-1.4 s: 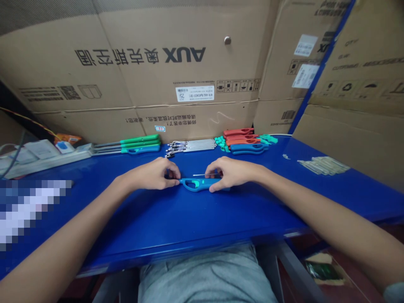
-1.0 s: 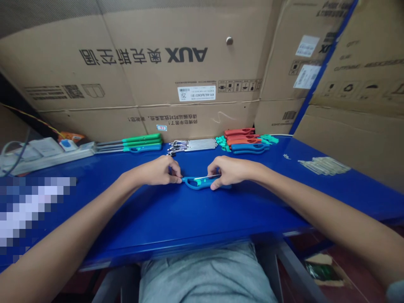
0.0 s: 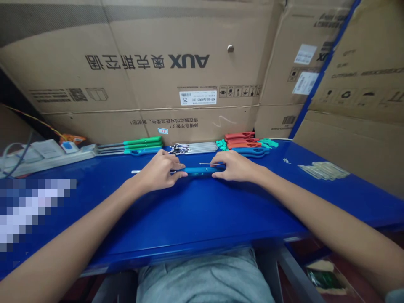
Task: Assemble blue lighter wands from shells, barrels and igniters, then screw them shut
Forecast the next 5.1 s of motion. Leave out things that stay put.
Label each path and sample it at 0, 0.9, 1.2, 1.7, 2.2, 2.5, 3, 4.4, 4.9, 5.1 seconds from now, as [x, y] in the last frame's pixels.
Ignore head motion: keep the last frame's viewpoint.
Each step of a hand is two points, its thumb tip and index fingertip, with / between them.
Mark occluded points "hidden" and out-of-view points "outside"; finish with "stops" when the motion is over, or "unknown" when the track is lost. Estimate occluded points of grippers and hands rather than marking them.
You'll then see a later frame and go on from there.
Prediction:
blue lighter wand with metal barrel: [193, 172] [199, 173] [197, 173] [192, 168] [191, 167] [192, 171] [195, 176] [195, 184] stops
small screwdriver with translucent red handle: [213, 164] [211, 173] [209, 170] [212, 166] [213, 164] [226, 154] [218, 160] hidden hidden hidden
left hand: [187, 174]/[185, 173] [200, 175]/[198, 172] [194, 174]/[193, 175] [191, 171]/[189, 172] [189, 169]/[190, 168] [190, 171]/[193, 170] [196, 179]/[193, 181] [202, 188]/[205, 182] stops
right hand: [214, 175]/[212, 169] [207, 176]/[206, 174] [203, 180]/[205, 173] [208, 173]/[207, 170] [208, 171]/[207, 170] [215, 158]/[216, 162] [216, 165]/[216, 168] [236, 157]/[233, 160] [230, 162]/[227, 164] [229, 159]/[226, 163]

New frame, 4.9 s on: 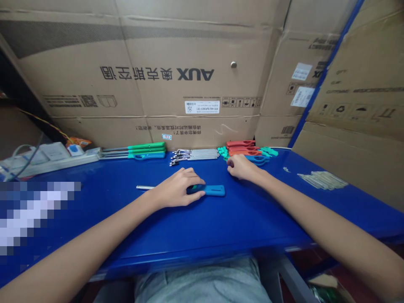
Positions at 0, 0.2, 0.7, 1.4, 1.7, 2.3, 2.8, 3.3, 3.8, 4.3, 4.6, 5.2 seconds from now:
blue lighter wand with metal barrel: [198, 189] [198, 190] [199, 189] [196, 189] [196, 189] [196, 189] [192, 191] [202, 172] [211, 160] [210, 167] [205, 173] [202, 174]
small screwdriver with translucent red handle: hidden hidden hidden [203, 184] [203, 184] [209, 177] [201, 179] [201, 179] [201, 179] [201, 179] [201, 179] hidden
small green plastic collar: hidden hidden [218, 142] [192, 164] [191, 168] [186, 171] [176, 164] [164, 149] [164, 151] [171, 159] [185, 171] [192, 174]
left hand: [205, 193]/[206, 187] [204, 194]/[206, 187] [203, 189]/[204, 183] [193, 169]/[194, 161] [193, 172]/[194, 168] [184, 174]/[187, 172] [175, 167]/[175, 166] [166, 151]/[166, 146] [167, 153]/[168, 149] [171, 164]/[176, 160] [185, 171]/[190, 170] [193, 176]/[196, 172]
right hand: [232, 169]/[228, 171] [231, 166]/[228, 170] [223, 156]/[218, 157] [212, 171]/[204, 172] [211, 172]/[202, 169] [215, 175]/[207, 174] [196, 200]/[193, 187] [206, 175]/[210, 174] [215, 164]/[215, 162] [214, 172]/[213, 169] [207, 176]/[210, 177] [205, 178]/[208, 177]

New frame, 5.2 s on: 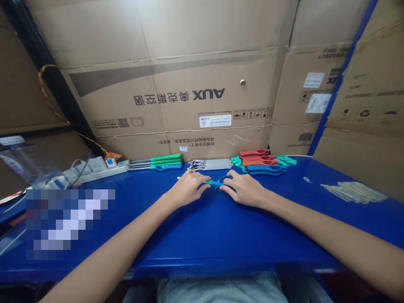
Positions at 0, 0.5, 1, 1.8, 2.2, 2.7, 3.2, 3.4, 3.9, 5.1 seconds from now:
blue lighter wand with metal barrel: [218, 183] [217, 185] [218, 185] [217, 185] [220, 182] [218, 186] [218, 186] [218, 186] [220, 184] [219, 200]
left hand: [209, 185]/[212, 181] [211, 186]/[214, 185] [210, 188]/[213, 189] [210, 186]/[216, 189] [215, 188]/[216, 185] [210, 189]/[210, 193] [208, 189]/[210, 193] [208, 189]/[212, 194] [212, 186]/[210, 185] [218, 195]/[215, 199]
right hand: [221, 187]/[223, 187] [219, 189]/[221, 189] [218, 191]/[222, 190] [217, 190]/[219, 193] [219, 190]/[222, 190] [217, 192]/[220, 191] [216, 192]/[221, 191] [217, 194]/[220, 192] [219, 191]/[215, 182] [319, 180]/[315, 180]

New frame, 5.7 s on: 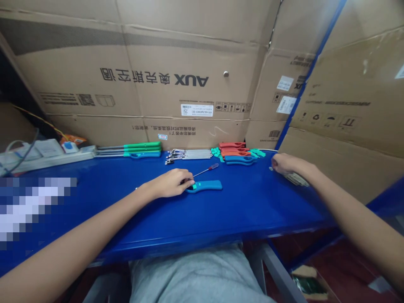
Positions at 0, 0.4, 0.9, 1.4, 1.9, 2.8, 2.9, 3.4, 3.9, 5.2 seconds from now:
blue lighter wand with metal barrel: [196, 187] [189, 182] [191, 184] [185, 180] stops
left hand: [195, 182]/[192, 187] [190, 178]/[188, 182] [193, 192]/[188, 184] [187, 173]/[181, 181] [191, 183]/[188, 178] stops
right hand: [276, 169]/[274, 170] [211, 164]/[210, 166] [207, 171]/[203, 171] [206, 169]/[201, 171] [205, 172]/[202, 175] [207, 173]/[201, 175] stops

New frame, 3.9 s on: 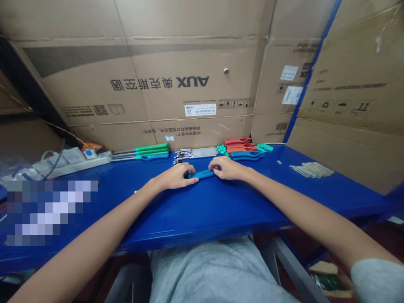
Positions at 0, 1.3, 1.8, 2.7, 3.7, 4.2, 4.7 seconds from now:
small screwdriver with translucent red handle: [210, 166] [210, 166] [210, 166] [210, 166] [210, 166] [212, 166] [221, 146]
right hand: [216, 170]/[209, 172] [216, 171]/[209, 173] [217, 171]/[210, 174] [217, 173]/[208, 173] [218, 174]/[208, 174] [219, 166]/[215, 167] [216, 148]/[219, 146]

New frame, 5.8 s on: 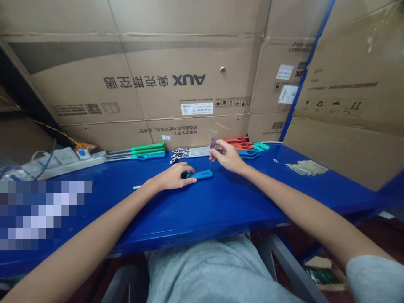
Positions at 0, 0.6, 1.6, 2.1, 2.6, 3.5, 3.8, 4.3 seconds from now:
right hand: [208, 150]/[211, 150] [210, 155]/[207, 141] stops

